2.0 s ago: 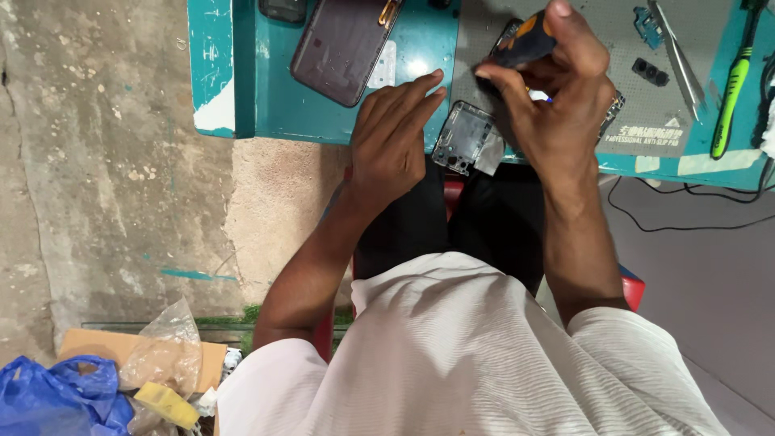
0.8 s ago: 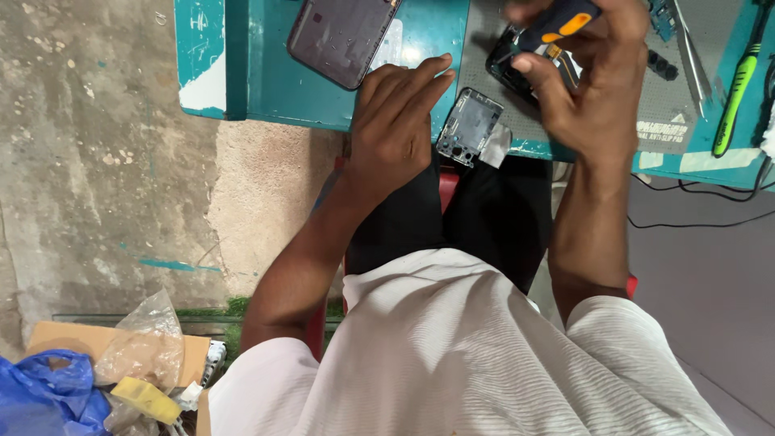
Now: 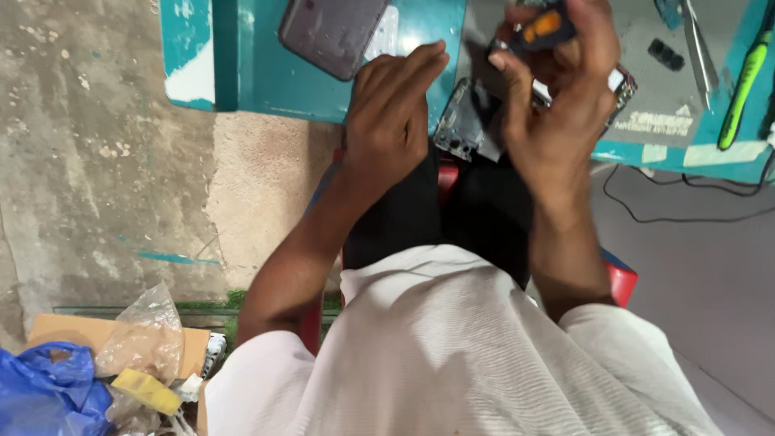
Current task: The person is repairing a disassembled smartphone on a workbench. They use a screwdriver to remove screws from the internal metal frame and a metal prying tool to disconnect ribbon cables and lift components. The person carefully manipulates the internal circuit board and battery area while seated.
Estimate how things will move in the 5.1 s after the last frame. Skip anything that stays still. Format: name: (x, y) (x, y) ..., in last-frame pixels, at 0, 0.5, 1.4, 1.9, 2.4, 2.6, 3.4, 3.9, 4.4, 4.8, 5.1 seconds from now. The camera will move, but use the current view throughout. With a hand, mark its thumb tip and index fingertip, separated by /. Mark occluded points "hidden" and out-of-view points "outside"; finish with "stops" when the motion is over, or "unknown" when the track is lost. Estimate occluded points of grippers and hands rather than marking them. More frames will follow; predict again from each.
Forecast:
black and orange screwdriver: (539, 30) (531, 30) (529, 21) (534, 21) (556, 25) (559, 37) (562, 29) (588, 42) (575, 49) (574, 53) (573, 69)
opened smartphone with exposed circuit board: (559, 79) (559, 79) (559, 79) (542, 64) (524, 49) (521, 56) (494, 39) (474, 33) (456, 29) (470, 35) (467, 35)
left hand: (416, 80)/(440, 50) (494, 76)/(503, 27) (493, 73)/(485, 38) (497, 77)/(491, 34) (495, 79)/(498, 28) (494, 78)/(500, 21) (486, 76)/(494, 28) unknown
right hand: (509, 48)/(581, 10) (522, 33)/(558, 2) (498, 62)/outside (487, 56)/outside (518, 51)/(615, 0) (543, 35)/outside (544, 44)/(588, 35) (574, 53)/(581, 52) (568, 60)/(562, 66) (569, 67)/(561, 67) (573, 76)/(556, 79)

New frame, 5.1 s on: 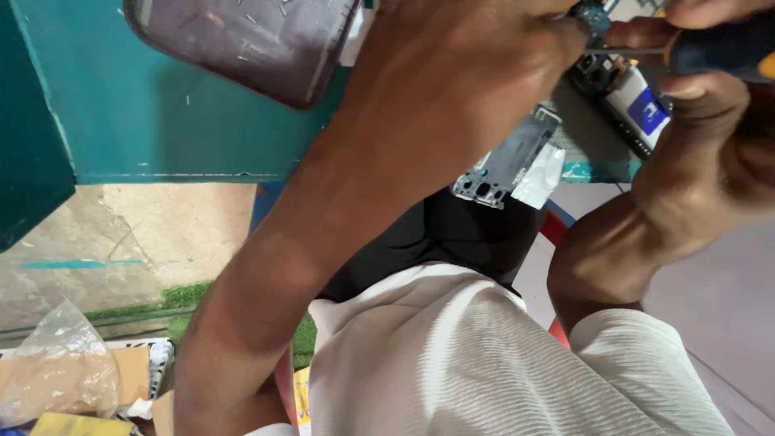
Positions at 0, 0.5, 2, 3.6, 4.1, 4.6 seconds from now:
black and orange screwdriver: (702, 52) (730, 30) (672, 38) hidden hidden hidden
opened smartphone with exposed circuit board: (636, 82) (683, 105) hidden (738, 113) (765, 123) outside
left hand: (556, 54)/(562, 38) (562, 28)/(584, 24) (575, 37)/(568, 23) (554, 41)/outside (573, 69)/(573, 31) (564, 61)/outside
right hand: (694, 61)/(667, 67) (659, 36)/(675, 45) (631, 50)/(674, 22) (596, 55)/(607, 19) (612, 101)/(616, 62) unknown

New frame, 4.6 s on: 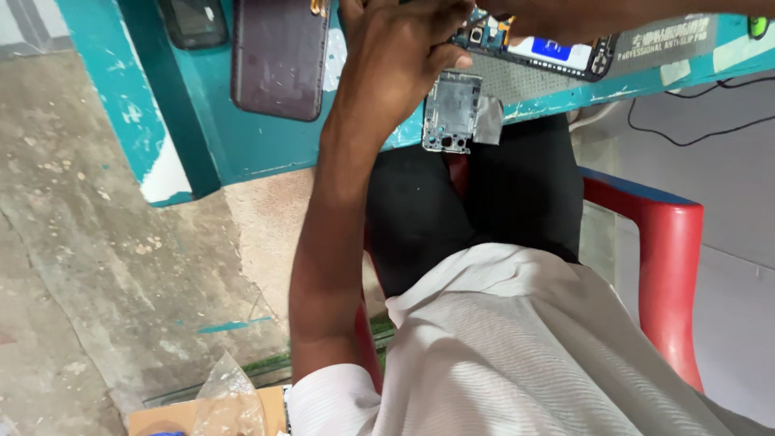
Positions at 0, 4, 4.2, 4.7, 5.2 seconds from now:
black and orange screwdriver: hidden hidden hidden (634, 28) outside
opened smartphone with exposed circuit board: (535, 30) (550, 38) (551, 23) (551, 15) (551, 10)
left hand: (474, 56)/(470, 3) (469, 54)/(469, 26) (470, 47)/(478, 22) (466, 42)/(471, 38) (443, 4)/outside

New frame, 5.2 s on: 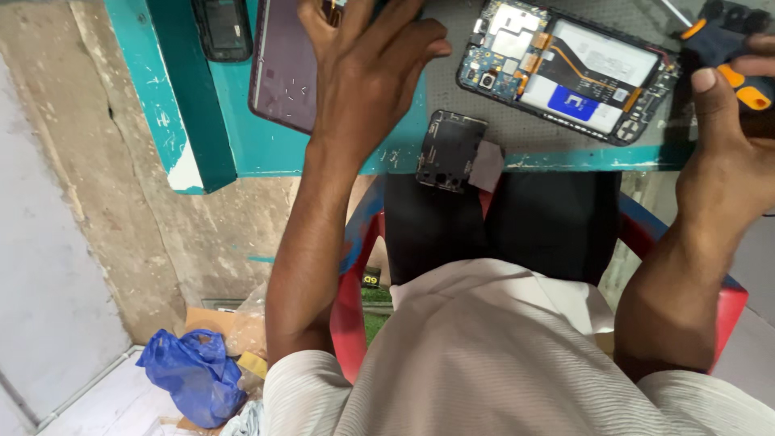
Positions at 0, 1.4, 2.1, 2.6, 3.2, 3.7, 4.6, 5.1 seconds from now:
black and orange screwdriver: (717, 51) (670, 57) stops
opened smartphone with exposed circuit board: (567, 73) (551, 66) (552, 70) (544, 82) stops
small black camera lens cover: (735, 17) (735, 17) (735, 17) (735, 17) (735, 17) (735, 17) (684, 93) (491, 89)
left hand: (444, 44)/(436, 36) (436, 85)/(449, 51) (448, 96)/(463, 72) (389, 47)/(400, 11) (381, 46)/(388, 12) (371, 132)/(372, 122) (386, 139)/(392, 132) (391, 139)/(397, 126)
right hand: (702, 107)/(720, 87) (573, 161)/(695, 68) (562, 163)/(663, 60) (598, 131)/(685, 65) (644, 110)/(667, 91) (721, 125)/(725, 108) (666, 107)/(671, 102) (486, 102)/(486, 98)

